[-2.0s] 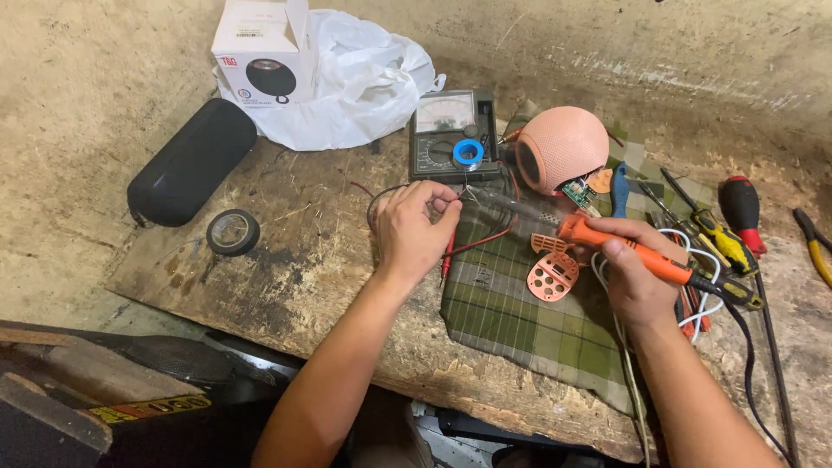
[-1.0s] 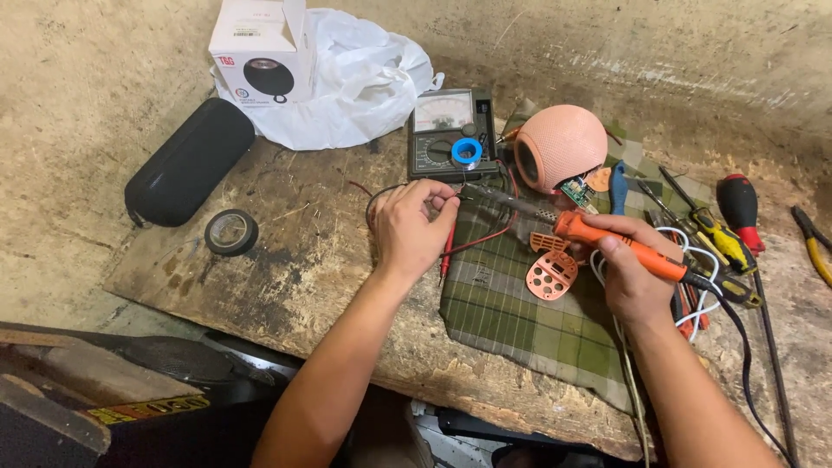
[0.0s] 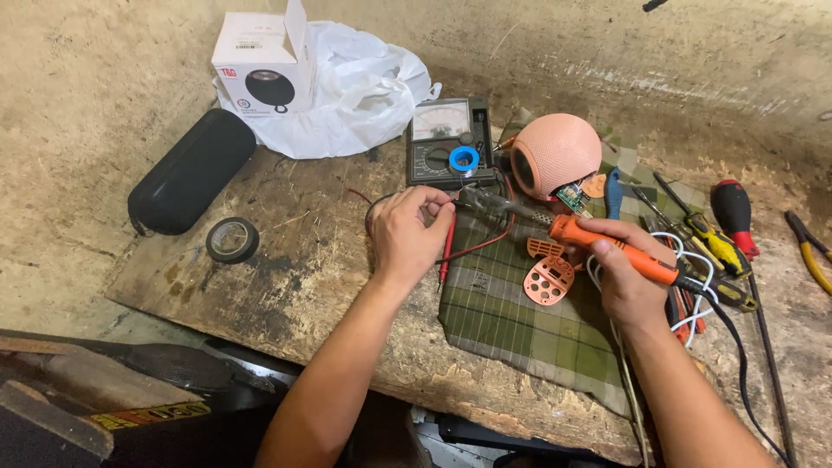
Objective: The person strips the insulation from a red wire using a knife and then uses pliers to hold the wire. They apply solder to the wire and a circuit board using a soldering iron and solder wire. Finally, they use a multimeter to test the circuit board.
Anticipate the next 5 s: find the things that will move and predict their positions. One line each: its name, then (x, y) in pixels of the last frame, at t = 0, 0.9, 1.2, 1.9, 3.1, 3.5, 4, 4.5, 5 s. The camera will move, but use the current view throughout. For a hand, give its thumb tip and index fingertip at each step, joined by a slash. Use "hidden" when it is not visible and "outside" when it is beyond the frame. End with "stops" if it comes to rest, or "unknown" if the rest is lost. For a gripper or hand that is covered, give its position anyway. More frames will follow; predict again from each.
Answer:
orange soldering iron: (588, 238) (823, 203) (793, 197) (794, 198) (799, 240) (719, 257) (700, 256) (691, 253) (763, 261)
blue solder spool: (463, 159) (463, 159) (463, 159) (485, 171) (533, 211) (543, 217) stops
left hand: (450, 210)/(446, 206) (375, 220)/(379, 217) (395, 221)/(380, 216) (514, 181)/(515, 149) (562, 196)/(558, 196) (564, 198)/(555, 207) stops
right hand: (595, 242)/(587, 221) (825, 196)/outside (808, 194)/(807, 185) (815, 208)/(814, 175) (817, 242)/(808, 231) (728, 239)/(711, 237) (703, 242)/(690, 235) (694, 243)/(685, 239) (784, 256)/(768, 246)

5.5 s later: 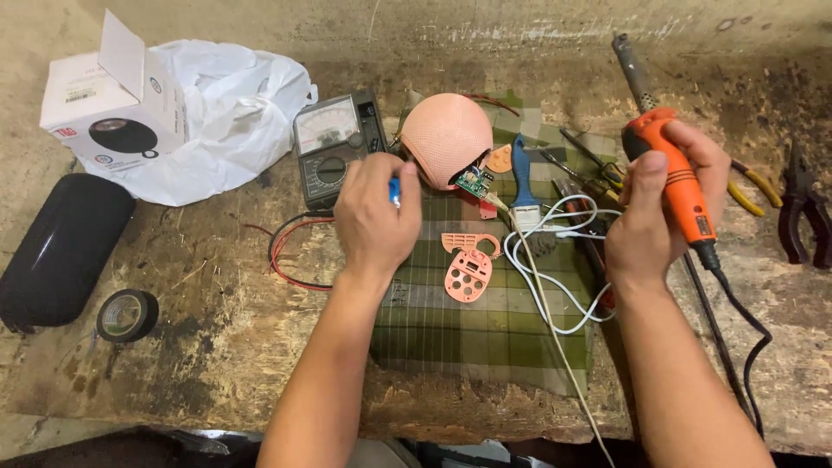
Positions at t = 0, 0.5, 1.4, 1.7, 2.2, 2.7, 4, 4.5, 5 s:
orange soldering iron: (660, 151) (652, 151) (641, 150) (639, 153) (619, 149) (617, 147) hidden hidden hidden
blue solder spool: (394, 191) (408, 204) (418, 232) hidden hidden hidden (421, 252) stops
red multimeter probe: (362, 248) (362, 248) (362, 248) (362, 248) (362, 248) (362, 248) (362, 248) (362, 248) (365, 230)
left hand: (410, 168)/(407, 175) (422, 187)/(413, 199) (440, 225)/(422, 222) (454, 192)/(445, 184) (465, 181)/(441, 120) (461, 194)/(436, 117) (388, 169)/(376, 130) (250, 340)/(254, 323) (372, 248)/(352, 264)
right hand: (656, 156)/(676, 131) (644, 153)/(659, 132) (635, 154)/(647, 133) (635, 157)/(654, 150) (616, 149)/(638, 140) (615, 149)/(636, 139) unknown

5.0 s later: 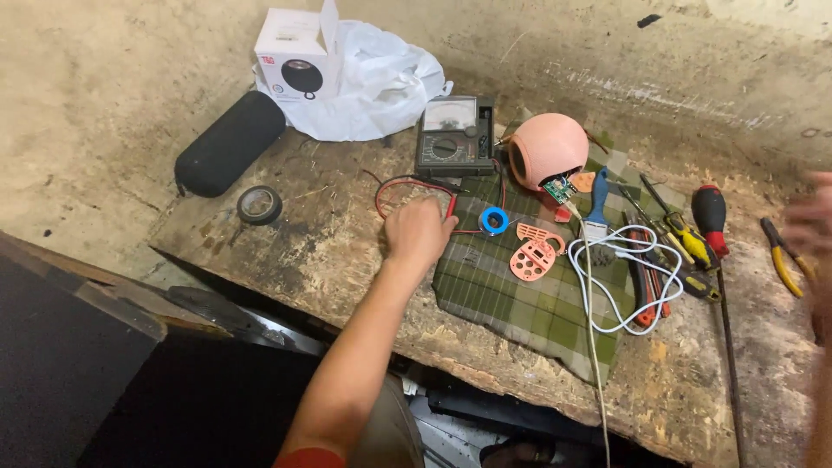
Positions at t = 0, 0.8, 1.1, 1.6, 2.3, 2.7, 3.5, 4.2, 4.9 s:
red multimeter probe: (450, 208) (451, 188) (452, 179) (422, 193) (476, 207) (534, 185) (529, 191) stops
black multimeter probe: (439, 183) (470, 154) (485, 138) (478, 206) (660, 188) (627, 189) (616, 199) stops
left hand: (459, 218)/(439, 226) (439, 220)/(435, 218) (447, 196)/(439, 187) (410, 185)/(419, 176) (420, 165)/(502, 169) (566, 183)/(565, 172) (559, 179)/(556, 175) stops
right hand: (829, 200)/(811, 178) (450, 177)/(455, 165) (486, 152)/(487, 133) (485, 228)/(491, 217) (637, 174)/(637, 166) (604, 183)/(599, 174) (598, 192)/(590, 184) stops

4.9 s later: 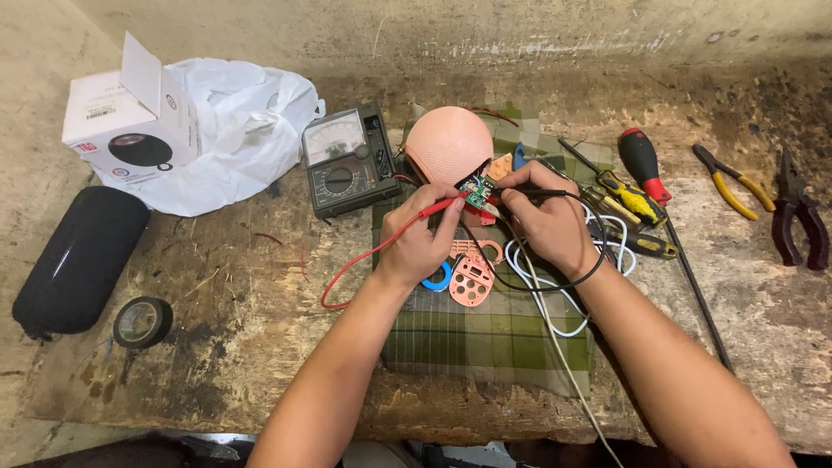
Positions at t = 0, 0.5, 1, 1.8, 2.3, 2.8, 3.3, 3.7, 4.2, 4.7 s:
black multimeter probe: (533, 192) (527, 194) (525, 193) (527, 194) (526, 193) (520, 197) (510, 201) (506, 203) (500, 208) (499, 208)
right hand: (507, 192)/(496, 183) (506, 193)/(498, 180) (505, 194)/(497, 182) (507, 192)/(497, 183) (508, 193)/(498, 184) (502, 195)/(497, 183) (493, 196)/(489, 189) (492, 199)/(488, 191) (487, 203)/(481, 197) (487, 203)/(481, 200)

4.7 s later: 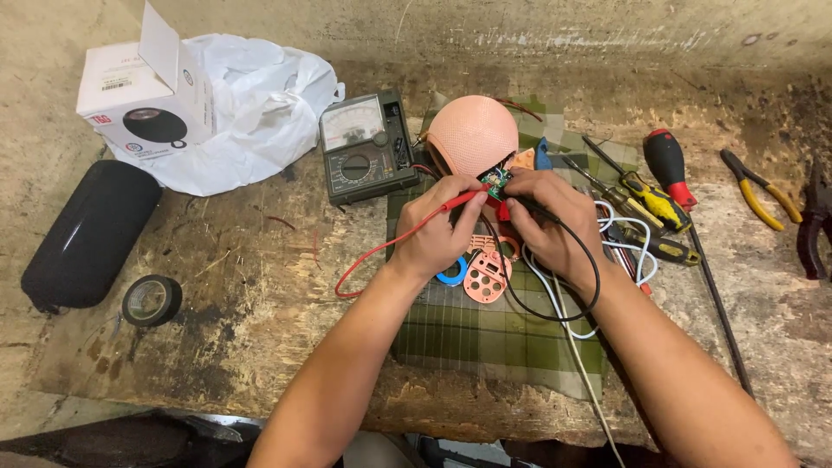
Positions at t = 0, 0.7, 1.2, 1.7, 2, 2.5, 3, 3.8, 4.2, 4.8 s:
red multimeter probe: (462, 199) (463, 198) (463, 198) (438, 189) (416, 181) (411, 173) (453, 215) (472, 210) (478, 215) (480, 216)
black multimeter probe: (532, 204) (531, 205) (530, 205) (561, 190) (498, 243) (410, 295) (410, 295) hidden hidden hidden
left hand: (484, 193)/(481, 190) (485, 193)/(482, 188) (485, 194)/(483, 188) (465, 183)/(462, 180) (438, 173)/(438, 176) (428, 165)/(429, 169) (479, 215)/(463, 229) (483, 218)/(477, 223) (488, 219)/(483, 226) (487, 220)/(484, 224)
right hand: (511, 199)/(505, 195) (510, 198)/(504, 196) (510, 197)/(503, 196) (540, 179)/(538, 170) (506, 226)/(490, 212) (508, 224)/(518, 168) (520, 216)/(516, 163) (509, 218)/(517, 159) (505, 216)/(516, 160) (504, 213)/(519, 159)

